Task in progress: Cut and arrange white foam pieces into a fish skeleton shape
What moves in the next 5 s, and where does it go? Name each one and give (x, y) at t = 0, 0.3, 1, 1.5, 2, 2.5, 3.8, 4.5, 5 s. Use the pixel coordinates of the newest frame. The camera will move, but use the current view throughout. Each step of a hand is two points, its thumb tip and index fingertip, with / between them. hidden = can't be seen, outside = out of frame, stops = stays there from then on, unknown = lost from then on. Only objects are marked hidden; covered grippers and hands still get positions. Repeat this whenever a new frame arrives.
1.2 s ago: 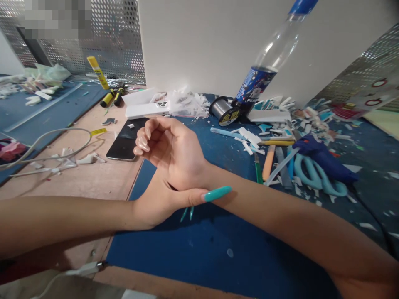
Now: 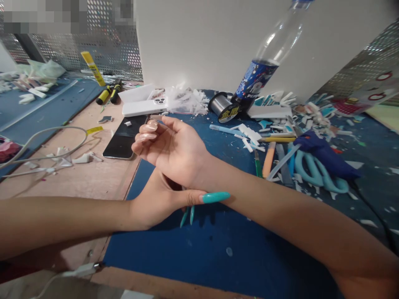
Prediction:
left hand: (217, 193)/(214, 171) (216, 193)/(210, 173) (210, 218)/(196, 229) (196, 255)/(168, 253) (196, 226)/(204, 211) (189, 204)/(198, 180) (179, 226)/(179, 217) (179, 214)/(182, 208) (179, 214)/(182, 209)
right hand: (157, 122)/(162, 121) (156, 122)/(161, 123) (183, 108)/(196, 111) (230, 133)/(241, 135) (229, 134)/(239, 137) (229, 135)/(240, 138) (212, 198)/(212, 167) (215, 197)/(212, 172) (214, 196)/(212, 172)

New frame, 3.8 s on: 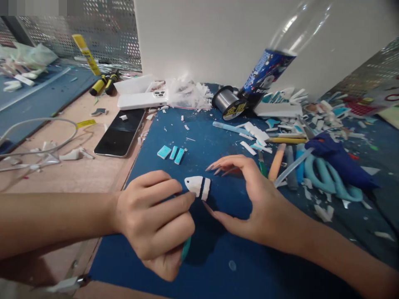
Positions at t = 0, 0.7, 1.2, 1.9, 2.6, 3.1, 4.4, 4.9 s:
blue hot glue gun: (340, 162) (340, 162) (340, 162) (340, 162) (340, 162) (340, 162) outside (306, 151)
white foam strip with blue backing: (180, 155) (180, 155) (180, 155) (180, 155) (180, 155) (180, 155) (180, 155) (186, 149)
left hand: (177, 240)/(176, 227) (177, 223)/(180, 216) (177, 223)/(181, 216) (187, 179)/(189, 164) (185, 162)/(198, 145) (189, 165)/(194, 143) (193, 159)/(197, 137) (199, 158)/(193, 142)
right hand: (214, 204)/(215, 169) (217, 202)/(215, 175) (217, 201)/(215, 175) (220, 198)/(217, 169) (223, 195)/(220, 172) (281, 165)/(290, 145) (396, 122)/(361, 128) (321, 144)/(281, 165)

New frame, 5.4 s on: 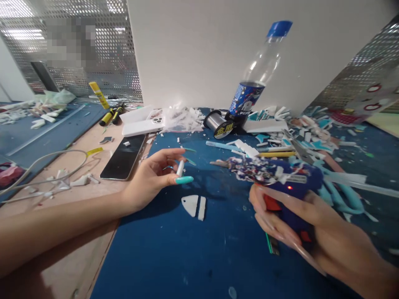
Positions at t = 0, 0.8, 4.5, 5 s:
blue hot glue gun: (284, 183) hidden (264, 199) (276, 166)
white foam strip with blue backing: (181, 169) (188, 183) (185, 177) (222, 161)
left hand: (185, 178)/(183, 152) (192, 197)/(187, 160) (187, 186)/(179, 156) (225, 169)/(216, 140)

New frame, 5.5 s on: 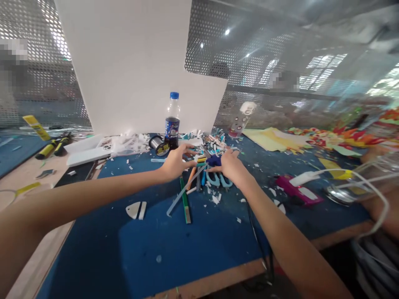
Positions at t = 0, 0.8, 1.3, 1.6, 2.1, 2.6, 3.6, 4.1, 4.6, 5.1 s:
blue hot glue gun: (215, 160) (219, 168) stops
white foam strip with blue backing: (156, 169) (165, 170) (150, 182) (151, 187) (151, 190) (151, 191) (151, 191) (151, 194) (146, 205) (140, 201)
left hand: (196, 164)/(194, 149) (168, 176)/(163, 148) (143, 220)/(137, 171) (140, 222)/(138, 181) (136, 235)/(142, 192) (134, 225)/(135, 190) (139, 217)/(138, 193) (138, 214)/(137, 194) (137, 216)/(134, 194) (137, 214)/(130, 191)
right hand: (209, 159)/(218, 151) (160, 158)/(171, 173) (144, 172)/(162, 183) (145, 177)/(161, 186) (147, 180)/(160, 190) (160, 194)/(163, 182) (156, 201)/(156, 184) (157, 201)/(157, 188) (153, 216)/(150, 196) (154, 190)/(151, 192)

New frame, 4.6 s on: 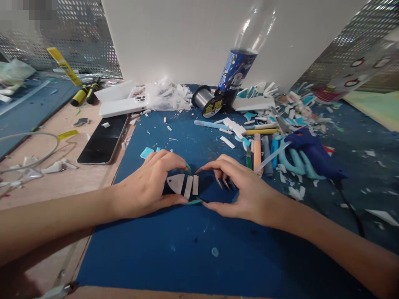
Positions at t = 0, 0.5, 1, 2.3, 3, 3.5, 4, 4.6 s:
left hand: (186, 198)/(186, 170) (187, 196)/(183, 167) (189, 194)/(183, 168) (189, 190)/(184, 168) (189, 190)/(185, 167) (189, 195)/(186, 167) (166, 196)/(183, 163) (167, 191)/(182, 164)
right hand: (205, 201)/(200, 173) (223, 174)/(207, 170) (209, 177)/(199, 182) (207, 179)/(207, 176) (208, 179)/(206, 176) (211, 180)/(212, 172) (212, 197)/(206, 159) (207, 195)/(203, 159)

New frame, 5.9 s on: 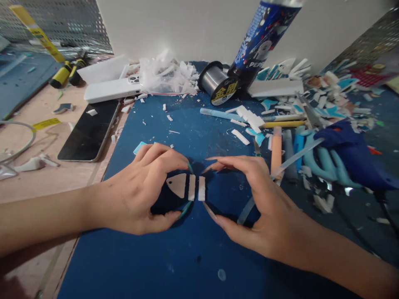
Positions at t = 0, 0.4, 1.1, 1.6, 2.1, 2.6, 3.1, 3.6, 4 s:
left hand: (177, 201)/(191, 170) (171, 222)/(179, 217) (169, 221)/(176, 217) (167, 222)/(176, 217) (168, 214)/(181, 182) (172, 206)/(182, 168) (171, 218)/(183, 205) (169, 215)/(185, 207) (170, 216)/(184, 209)
right hand: (217, 203)/(213, 161) (221, 197)/(213, 159) (220, 194)/(211, 162) (241, 216)/(241, 166) (218, 221)/(214, 172) (216, 207)/(212, 165) (220, 209)/(215, 174) (223, 211)/(221, 182) (230, 214)/(220, 182)

